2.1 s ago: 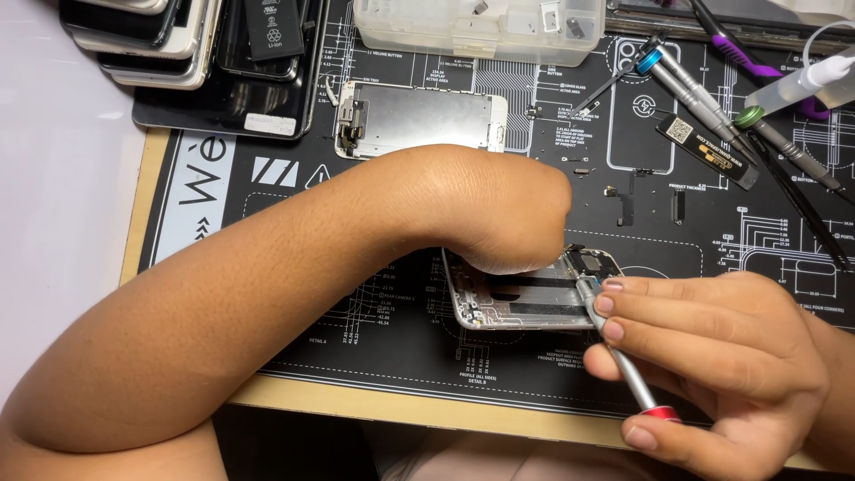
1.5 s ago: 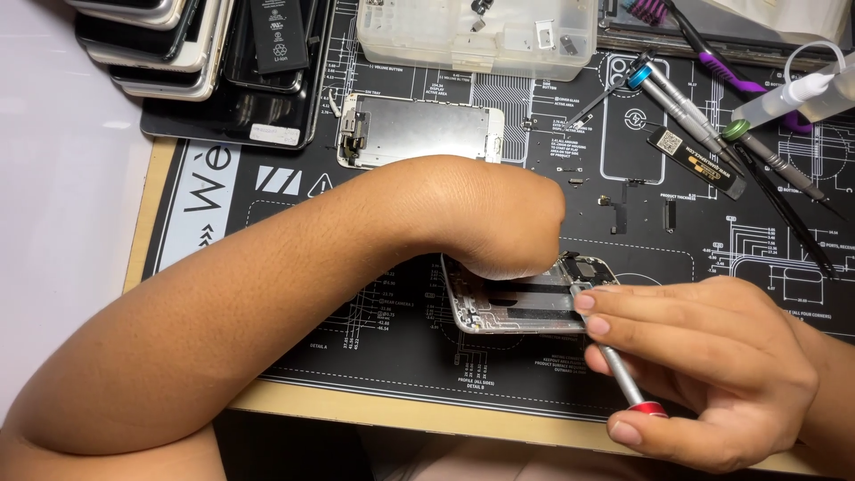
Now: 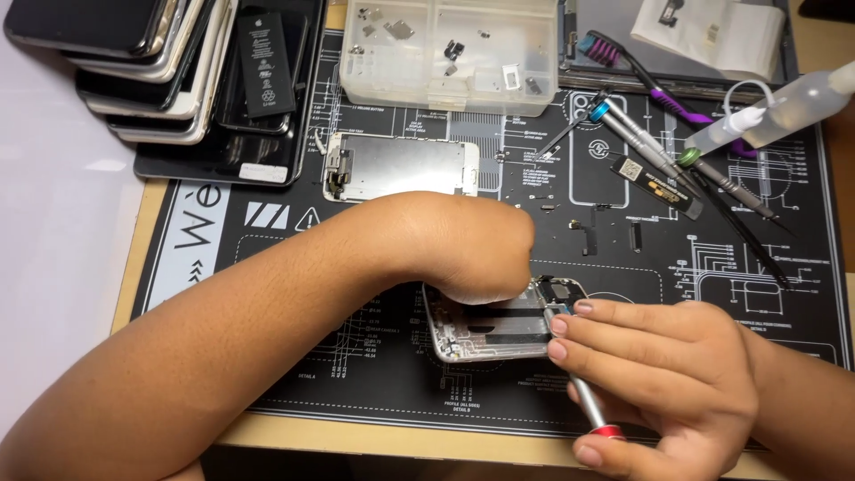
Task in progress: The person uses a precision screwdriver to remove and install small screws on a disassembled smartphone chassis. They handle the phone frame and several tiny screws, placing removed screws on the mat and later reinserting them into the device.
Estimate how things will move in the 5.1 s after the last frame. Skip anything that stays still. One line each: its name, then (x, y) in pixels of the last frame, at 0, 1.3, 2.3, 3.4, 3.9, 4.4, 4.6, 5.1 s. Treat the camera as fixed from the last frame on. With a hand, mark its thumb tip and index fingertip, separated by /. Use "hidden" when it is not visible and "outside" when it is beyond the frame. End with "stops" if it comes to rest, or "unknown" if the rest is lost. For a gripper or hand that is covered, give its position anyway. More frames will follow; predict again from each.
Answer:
red-capped precision screwdriver: (576, 371) (581, 354) (573, 358) (635, 188) (635, 191) stops
left hand: (496, 278)/(473, 291) (498, 269)/(481, 294) (505, 267)/(495, 287) (514, 287)/(497, 296) stops
right hand: (579, 440)/(570, 369) (595, 418)/(573, 342) (580, 412)/(568, 349) (636, 190)/(688, 119) (631, 190)/(687, 118) (636, 189)/(684, 118) (638, 199)/(678, 129) (627, 197)/(686, 126)

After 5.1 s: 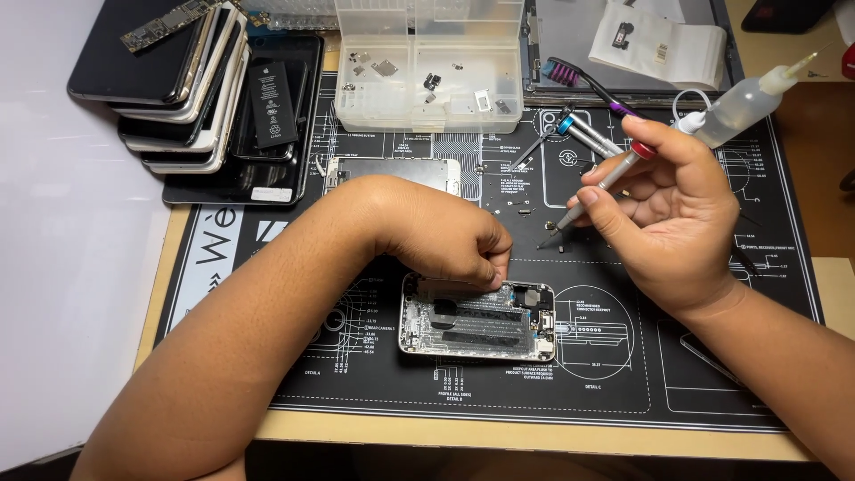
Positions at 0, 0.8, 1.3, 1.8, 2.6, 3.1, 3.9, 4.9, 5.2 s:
red-capped precision screwdriver: (594, 194) (590, 196) (589, 195) (623, 202) (546, 383) (540, 361) (523, 361) (520, 366) (516, 362)
left hand: (489, 284)/(478, 293) (494, 283)/(475, 292) (492, 283)/(474, 292) (485, 291)/(481, 295) (462, 281)/(482, 302) (454, 268)/(484, 306) stops
right hand: (587, 196)/(627, 130) (576, 188)/(611, 122) (579, 186)/(609, 120) (612, 199)/(679, 138) (607, 458)/(555, 403) (558, 433)/(546, 433) (511, 379)/(512, 430) (525, 433)/(503, 430) (510, 438)/(499, 429)

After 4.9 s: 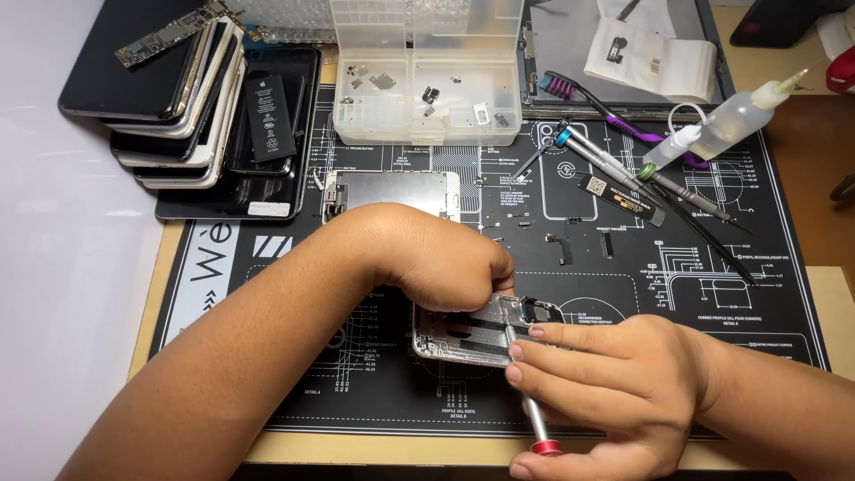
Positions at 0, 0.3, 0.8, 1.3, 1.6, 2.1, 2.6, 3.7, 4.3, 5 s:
silver phone chassis: (485, 333) (485, 333) (486, 332) (485, 331) (486, 330) (487, 330) (486, 330) (488, 343) (493, 345) (501, 342)
red-capped precision screwdriver: (526, 387) (522, 383) (526, 378) (527, 379) (526, 380) (531, 380) (527, 380) (623, 330) (630, 203) (596, 187)
left hand: (457, 292)/(489, 323) (456, 289)/(489, 319) (458, 291)/(491, 322) (457, 293)/(492, 319) (457, 293)/(492, 319) (476, 292)/(492, 310) (468, 290)/(490, 310) (509, 305)/(482, 312) (508, 306)/(502, 313) (510, 294)/(503, 298)
right hand: (534, 457)/(511, 454) (518, 462)/(507, 454) (520, 403)/(516, 447) (538, 450)/(520, 451) (525, 419)/(514, 447) (535, 455)/(526, 452) (531, 455)/(517, 454) (613, 337)/(672, 352) (635, 206)/(692, 163) (606, 189)/(639, 140)

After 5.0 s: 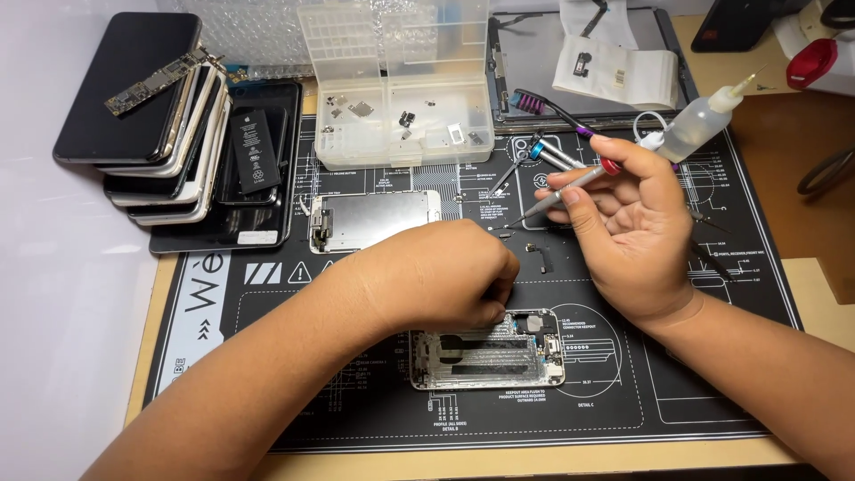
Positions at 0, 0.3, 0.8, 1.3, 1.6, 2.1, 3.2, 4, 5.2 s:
red-capped precision screwdriver: (561, 195) (568, 194) (575, 192) (577, 191) (578, 190) (581, 190) (640, 224) (591, 290) (554, 340)
left hand: (489, 302)/(484, 307) (486, 216)/(472, 215) (477, 222)/(474, 228) (476, 223)/(467, 225) (467, 220)/(462, 224) (469, 221)/(471, 229) (518, 185)/(514, 204) (525, 259)/(535, 266) (409, 297)/(415, 313)
right hand: (570, 196)/(596, 149) (579, 192)/(609, 146) (587, 189)/(621, 144) (586, 188)/(620, 144) (586, 187)/(621, 143) (587, 187)/(624, 143) (626, 224)/(670, 182) (556, 267)/(557, 255) (512, 324)/(510, 313)

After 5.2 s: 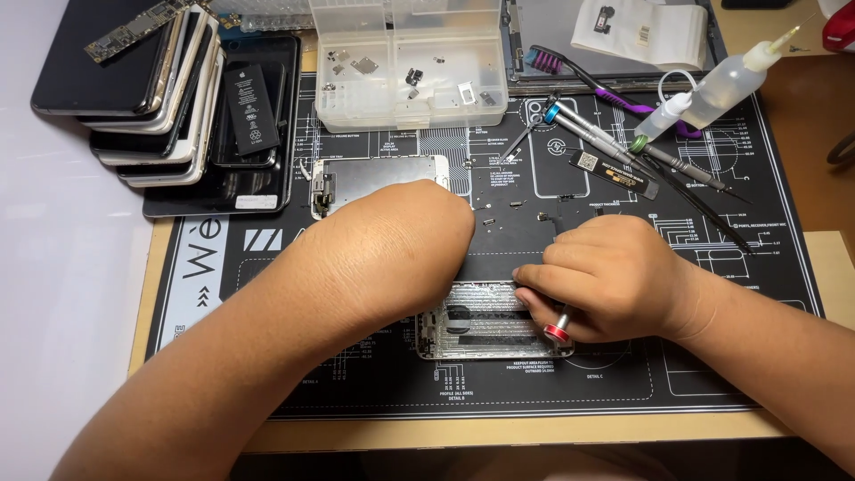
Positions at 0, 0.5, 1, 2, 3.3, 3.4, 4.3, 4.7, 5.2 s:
silver phone chassis: (492, 321) (494, 320) (510, 321) (513, 325) (627, 152) (615, 169) (589, 195) (590, 198) (584, 208)
red-capped precision screwdriver: (568, 307) (564, 303) (579, 302) (559, 302) (703, 223) (728, 223) (715, 179) (717, 180) (708, 188)
left hand: (416, 263)/(421, 280) (428, 267)/(425, 271) (442, 272)/(442, 276) (473, 272)/(474, 268) (564, 127)/(566, 121) (573, 130)/(570, 126) (533, 149)/(531, 148) (524, 137)/(521, 139) (515, 172)/(517, 176)
right hand: (524, 291)/(521, 279) (518, 284)/(533, 282) (532, 294)/(559, 287) (527, 288)/(531, 283) (655, 185)/(660, 192) (736, 169)/(682, 186) (652, 158)/(609, 147) (652, 158)/(609, 147) (646, 166)/(600, 155)

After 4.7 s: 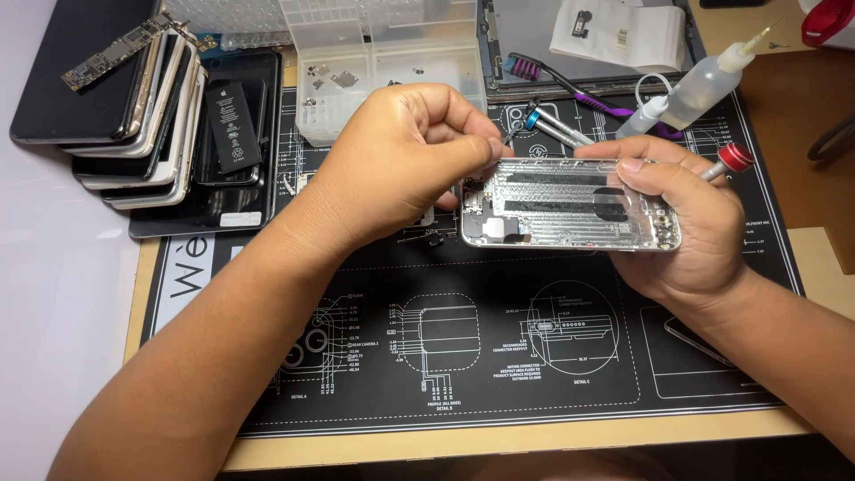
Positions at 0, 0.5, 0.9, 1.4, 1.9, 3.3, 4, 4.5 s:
silver phone chassis: (570, 204) (565, 214) (560, 218) (562, 220) (555, 209) (520, 124) (477, 50) (477, 46)
red-capped precision screwdriver: (692, 184) (684, 192) (682, 197) (688, 198) (691, 200) (695, 216) (610, 184) (571, 145)
left hand: (498, 149)/(496, 151) (492, 183)/(493, 188) (495, 188)/(492, 184) (506, 185)/(497, 179) (510, 163)/(502, 156) (464, 89)/(478, 80) (401, 34)/(414, 18) (399, 36)/(416, 24)
right hand: (628, 164)/(586, 153) (622, 172)/(578, 161) (619, 177)/(578, 166) (622, 176)/(581, 163) (625, 170)/(586, 155) (706, 157)/(654, 149) (557, 183)/(576, 169) (549, 162)/(600, 84)

